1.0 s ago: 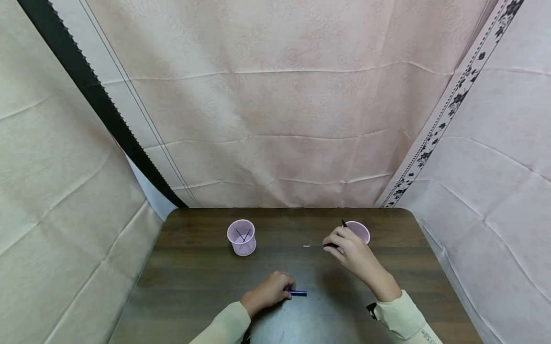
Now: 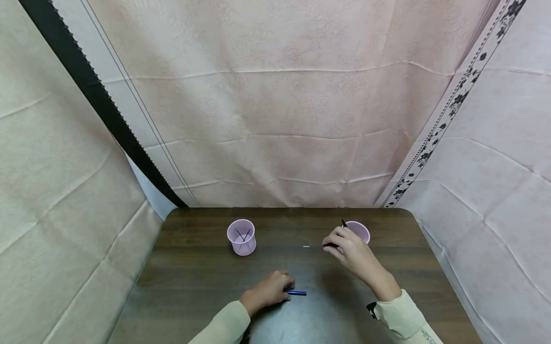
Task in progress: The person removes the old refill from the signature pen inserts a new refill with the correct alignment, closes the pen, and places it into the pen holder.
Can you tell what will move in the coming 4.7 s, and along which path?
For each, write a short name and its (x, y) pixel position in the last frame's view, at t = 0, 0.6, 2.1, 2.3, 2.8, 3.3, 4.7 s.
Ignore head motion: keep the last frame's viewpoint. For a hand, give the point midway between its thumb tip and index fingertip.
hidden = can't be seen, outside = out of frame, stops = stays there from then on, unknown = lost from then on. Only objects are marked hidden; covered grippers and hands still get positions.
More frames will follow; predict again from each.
thin pen refill: (317, 247) (318, 246) (314, 243) (313, 243) (313, 243) (312, 242) (306, 242)
left hand: (289, 295) (289, 286) (308, 243) (308, 242) (307, 244) (306, 243) (298, 244)

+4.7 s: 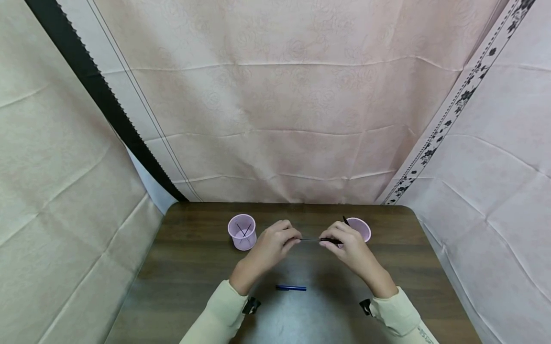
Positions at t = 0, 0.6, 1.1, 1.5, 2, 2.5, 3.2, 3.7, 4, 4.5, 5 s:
thin pen refill: (307, 239) (304, 240) (301, 239) (300, 239) (298, 240) (295, 242) (296, 255) (296, 261) (297, 264) (298, 268) (297, 269)
left hand: (299, 241) (296, 240) (291, 239) (290, 240) (285, 239) (281, 242) (285, 255) (286, 262) (287, 264) (288, 267) (286, 270)

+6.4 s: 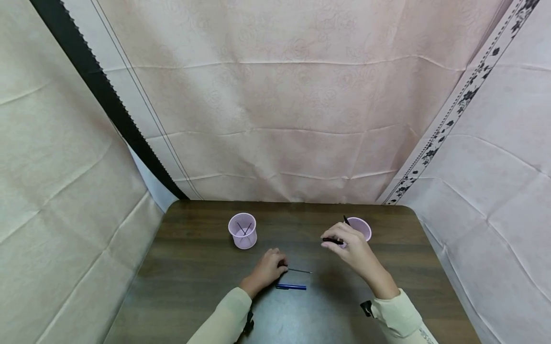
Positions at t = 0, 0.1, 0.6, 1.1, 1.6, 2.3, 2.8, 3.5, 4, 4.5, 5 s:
left hand: (285, 269) (285, 268) (283, 262) (283, 256) (281, 246) (268, 234) (255, 223) (247, 217) (247, 220) (248, 222) (246, 227)

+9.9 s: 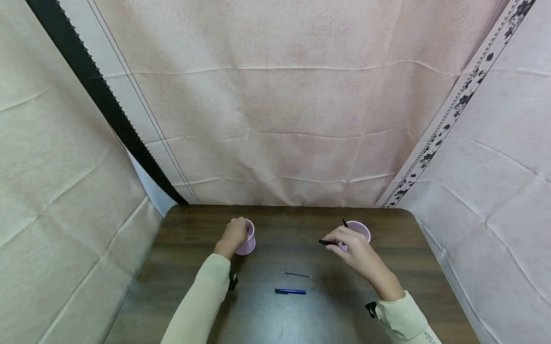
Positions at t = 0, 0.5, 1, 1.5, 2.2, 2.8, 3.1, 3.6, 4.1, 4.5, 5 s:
black pen grip section: (331, 243) (331, 239) (331, 238) (330, 238) (332, 233) (330, 231) (330, 230) (328, 229) (326, 230) stops
thin pen refill: hidden (249, 222) (251, 220) (256, 218) (264, 216) (274, 219) (280, 220) (293, 225) (299, 228) (302, 229) (306, 230)
left hand: (243, 234) (244, 227) (249, 221) (255, 221) (264, 218) (274, 219) (281, 221) (293, 225) (298, 226) (301, 228) (306, 232)
right hand: (323, 244) (323, 241) (323, 240) (323, 239) (327, 234) (327, 232) (327, 231) (326, 230) (324, 231) stops

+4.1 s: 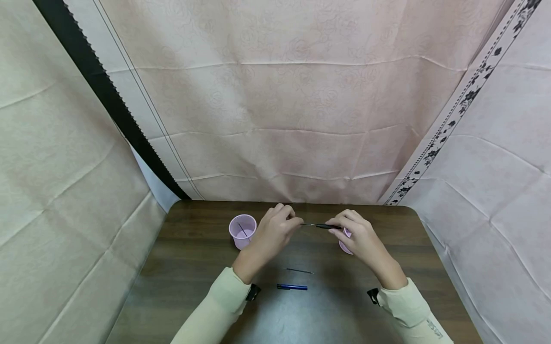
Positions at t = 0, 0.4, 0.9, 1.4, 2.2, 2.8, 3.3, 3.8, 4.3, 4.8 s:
left hand: (300, 223) (303, 224) (307, 228) (310, 229) (308, 227) (299, 228) (298, 228) (303, 230) stops

